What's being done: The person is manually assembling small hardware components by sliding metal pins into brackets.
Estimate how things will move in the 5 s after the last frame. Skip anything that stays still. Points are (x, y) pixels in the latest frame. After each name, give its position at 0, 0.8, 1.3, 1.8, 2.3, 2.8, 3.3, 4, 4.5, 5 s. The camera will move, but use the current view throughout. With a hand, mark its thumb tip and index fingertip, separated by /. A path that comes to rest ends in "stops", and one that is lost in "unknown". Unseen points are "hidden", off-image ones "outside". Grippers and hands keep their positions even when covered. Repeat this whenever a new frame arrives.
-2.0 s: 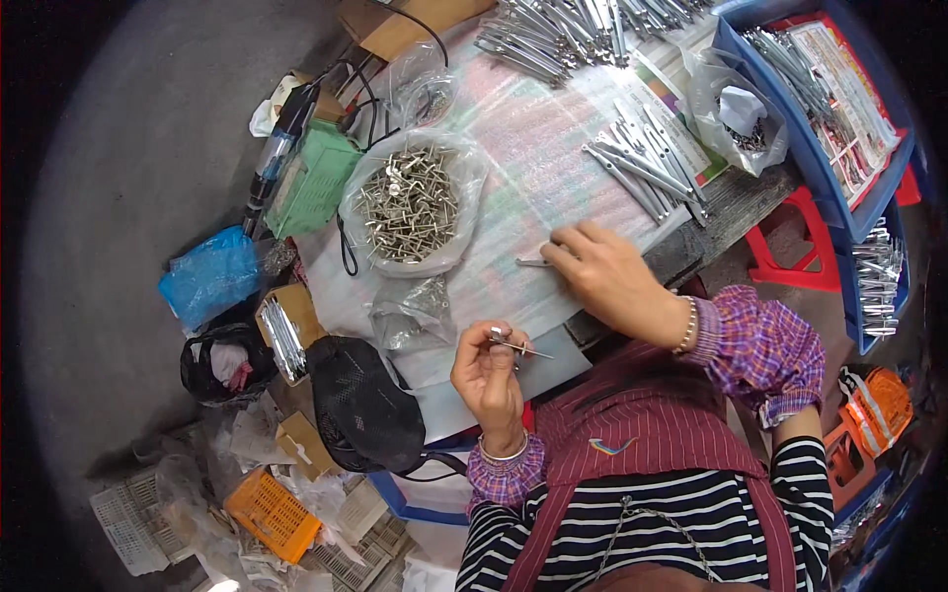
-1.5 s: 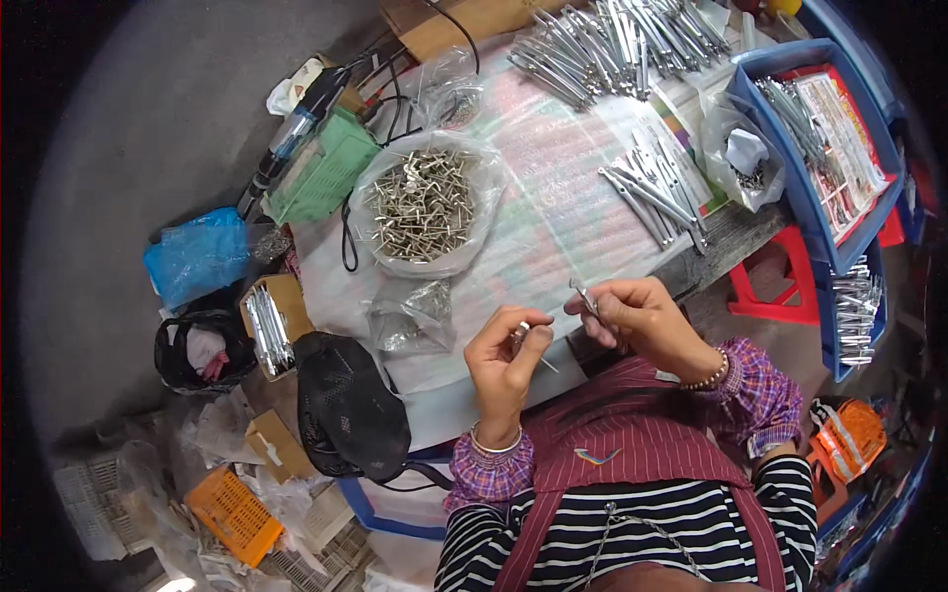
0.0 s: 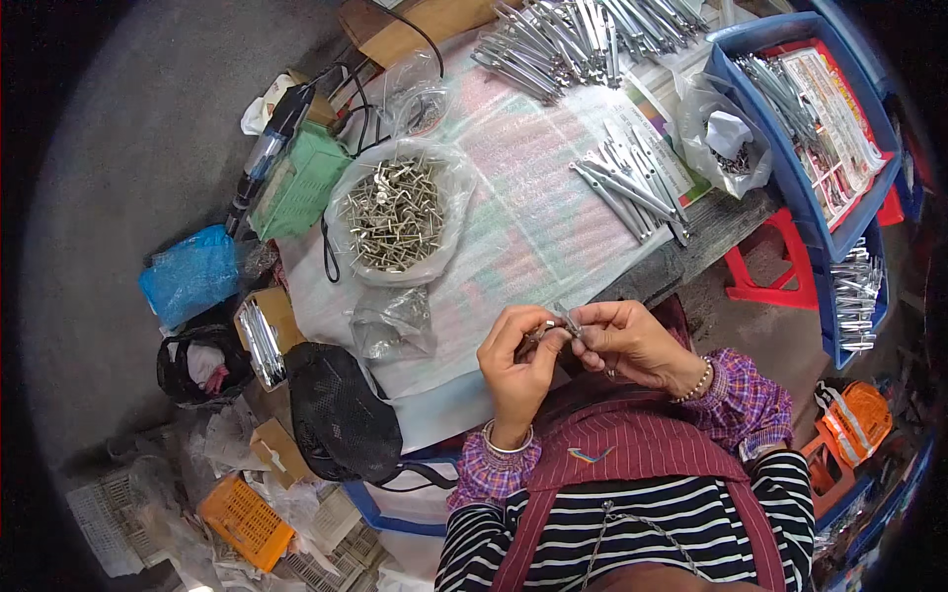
slim silver metal bar: (575, 330) (590, 334) (590, 339) (588, 346) (587, 346) (584, 345) (594, 339) (607, 333) (617, 318) (591, 333)
slim silver metal bar: (542, 329) (525, 335) (537, 345) (549, 336) (547, 336) (552, 340) (541, 331) (559, 351) (572, 350) (562, 352)
double-ended metal pin with collar: (560, 327) (552, 340) (557, 336) (568, 331) (568, 332) (568, 336) (548, 337) (582, 336) stops
left hand: (558, 328)/(549, 322) (549, 333)/(540, 325) (559, 338)/(556, 327) (567, 335)/(563, 326) (568, 332)/(557, 329) (564, 334)/(560, 331) (557, 335)/(548, 326) (582, 342)/(572, 326) (585, 348)/(578, 331) (572, 341)/(573, 329)
right hand: (587, 327)/(567, 321) (592, 323)/(574, 325) (592, 327)/(576, 325) (591, 332)/(573, 328) (589, 333)/(572, 332) (586, 337)/(568, 334) (592, 334)/(578, 329) (607, 326)/(591, 321) (614, 327)/(611, 315) (599, 340)/(598, 325)

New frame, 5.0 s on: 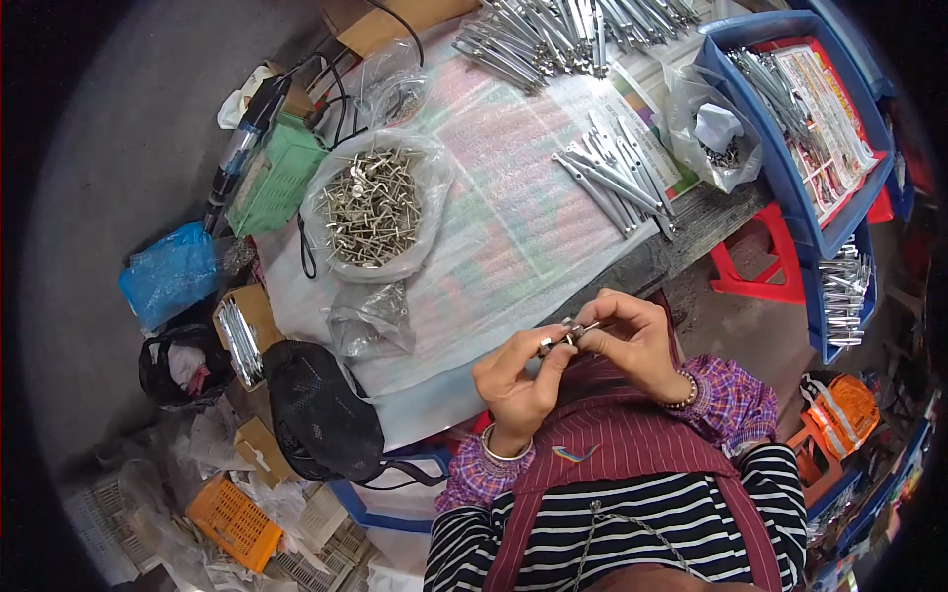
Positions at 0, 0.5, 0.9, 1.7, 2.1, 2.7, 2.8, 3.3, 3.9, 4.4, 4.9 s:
slim silver metal bar: (573, 330) (581, 311) (577, 321) (568, 326) (571, 318) (561, 311) (556, 315) (553, 322) (549, 323) (545, 331) (546, 334)
slim silver metal bar: (544, 349) (549, 314) (562, 328) (559, 327) (560, 323) (550, 311) (545, 315) (542, 324) (540, 327) (538, 341) (539, 346)
double-ended metal pin with collar: (570, 337) (570, 313) (566, 328) (565, 321) (564, 317) (555, 307) (549, 310) (545, 318) (541, 318) (539, 335) (541, 337)
left hand: (554, 338)/(555, 326) (547, 329)/(541, 310) (553, 331)/(548, 319) (557, 328)/(551, 317) (556, 326)/(550, 312) (552, 321)/(538, 295) (553, 323)/(538, 296) (549, 320)/(537, 314) (547, 322)/(535, 325) (536, 320)/(526, 331) (538, 321)/(522, 334)
right hand: (582, 337)/(580, 322) (586, 321)/(580, 296) (575, 335)/(572, 315) (575, 334)/(575, 318) (569, 334)/(572, 317) (560, 350)/(555, 334) (561, 352)/(556, 337) (563, 357)/(555, 343) (561, 356)/(552, 340) (560, 359)/(549, 341) (562, 368)/(548, 351)

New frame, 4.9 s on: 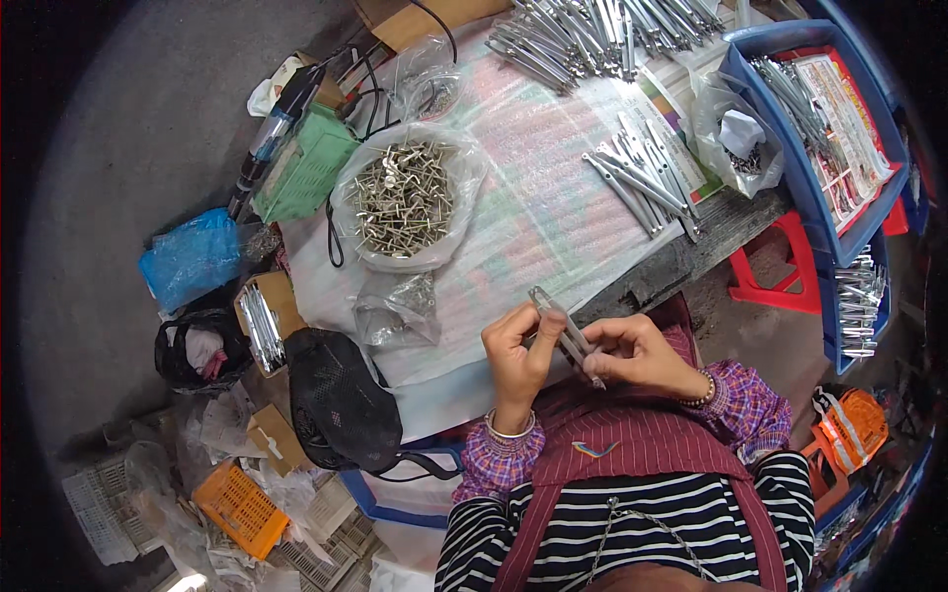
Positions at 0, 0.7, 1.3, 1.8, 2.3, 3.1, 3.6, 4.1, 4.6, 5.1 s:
slim silver metal bar: (572, 330) (574, 326) (574, 326) (573, 327) (575, 331) (669, 288) (564, 272) (580, 266) stops
slim silver metal bar: (564, 342) (565, 335) (564, 330) (564, 333) (565, 338) (518, 342) (503, 331) (557, 333) (540, 337) (547, 340)
double-ended metal pin with collar: (566, 333) (564, 321) (563, 320) (564, 325) (565, 331) (499, 334) (503, 321) (558, 333) (600, 347) (589, 338)
left hand: (564, 316)/(548, 329) (560, 310)/(549, 320) (571, 320)/(554, 314) (565, 315)/(554, 328) (559, 315)/(552, 330) (521, 333)/(507, 320) (502, 327)/(491, 305) (558, 340)/(548, 317) (539, 336)/(532, 321) (550, 343)/(540, 329)
right hand: (586, 364)/(572, 348) (588, 356)/(576, 339) (589, 356)/(577, 340) (590, 358)/(578, 342) (588, 359)/(574, 342) (659, 280)/(665, 266) (582, 280)/(570, 265) (569, 336)/(574, 331) (600, 322)/(591, 333) (585, 350)/(581, 337)

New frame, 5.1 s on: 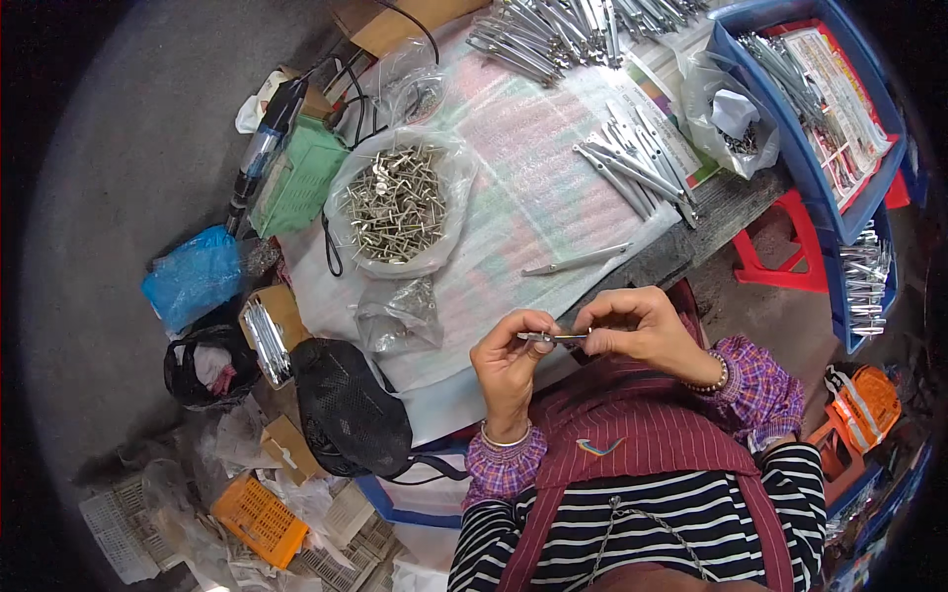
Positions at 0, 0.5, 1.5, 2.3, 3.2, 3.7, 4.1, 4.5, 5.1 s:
slim silver metal bar: (578, 260) (578, 260) (578, 260) (578, 260) (578, 260) (559, 265) (569, 269) (609, 292) (609, 301)
slim silver metal bar: (548, 337) (543, 336) (552, 350) (561, 329) (566, 323) (479, 318) (488, 318) (542, 306) (563, 308)
double-ended metal pin with collar: (590, 333) (607, 317) (571, 349) (575, 331) (572, 326) (498, 328) (513, 331) (567, 317) (589, 300)
left hand: (551, 341)/(540, 326) (558, 337)/(546, 324) (568, 347)/(556, 339) (561, 335)/(558, 322) (563, 337)/(557, 315) (477, 324)/(479, 309) (502, 313)/(505, 310) (563, 303)/(566, 300) (586, 302)/(582, 294)
right hand: (587, 345)/(582, 332) (600, 334)/(590, 320) (593, 373)/(586, 350) (604, 352)/(596, 347) (587, 344)/(581, 333) (577, 283)/(559, 254) (577, 273)/(564, 252) (615, 287)/(588, 292) (618, 289)/(604, 292)

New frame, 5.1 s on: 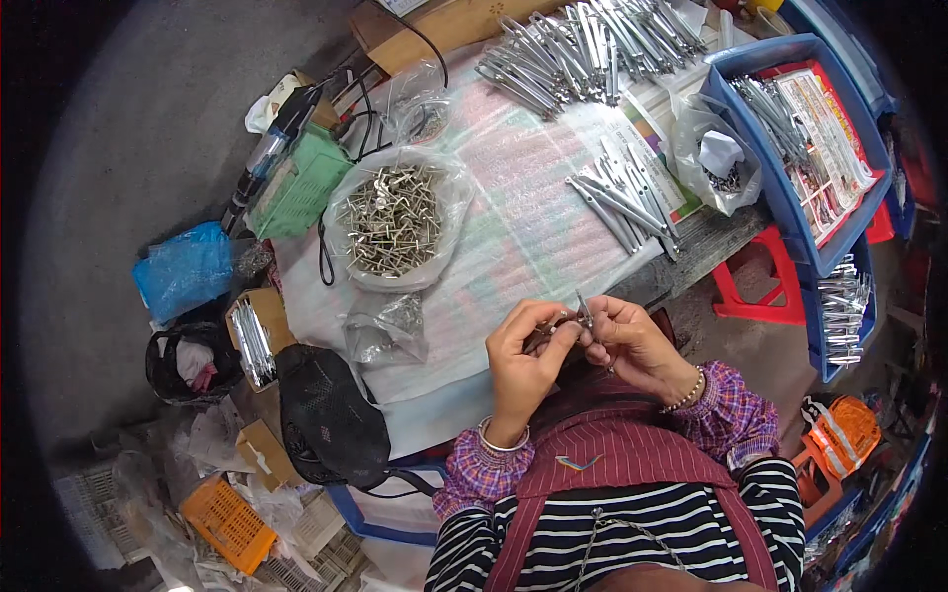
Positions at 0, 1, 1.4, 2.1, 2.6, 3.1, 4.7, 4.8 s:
slim silver metal bar: (547, 330) (547, 331) (553, 332) (551, 326) (557, 349) (553, 349) (571, 319) (570, 320)
left hand: (569, 326)/(566, 318) (567, 329)/(560, 322) (560, 330)/(558, 323) (565, 336)/(556, 325) (570, 347)/(567, 331) (566, 346)/(563, 330) (574, 333)/(567, 318) (573, 333)/(566, 317)
right hand: (600, 315)/(587, 317) (588, 331)/(577, 328) (585, 336)/(567, 327) (597, 335)/(580, 318) (604, 328)/(590, 315) (599, 329)/(602, 317) (589, 336)/(588, 318) (588, 336)/(586, 317)

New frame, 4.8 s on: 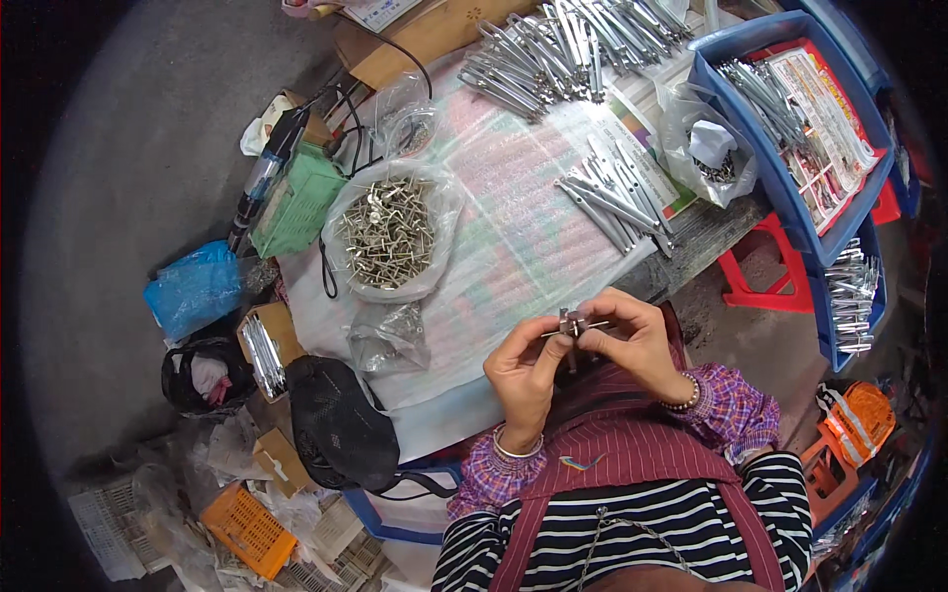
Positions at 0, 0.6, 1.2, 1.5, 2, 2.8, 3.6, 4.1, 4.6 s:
slim silver metal bar: (578, 321) (569, 337) (564, 355) (553, 341) (572, 387) (561, 359) (556, 343) (557, 358) (556, 350)
slim silver metal bar: (564, 323) (562, 354) (555, 352) (541, 343) (564, 374) (550, 355) (543, 343) (545, 361) (545, 356)
double-ended metal pin with collar: (575, 327) (566, 336) (557, 357) (548, 344) (566, 384) (561, 359) (551, 343) stops
left hand: (568, 336)/(560, 320) (555, 340)/(552, 321) (556, 361)/(554, 346) (537, 348)/(531, 336) (551, 377)/(556, 364) (546, 361)/(535, 351) (545, 352)/(532, 330) (550, 358)/(536, 341) (546, 349)/(538, 341)
right hand: (583, 338)/(581, 319) (583, 347)/(580, 329) (581, 357)/(585, 268) (562, 384)/(553, 324) (595, 336)/(592, 324) (568, 382)/(562, 349) (560, 379)/(556, 359) stops

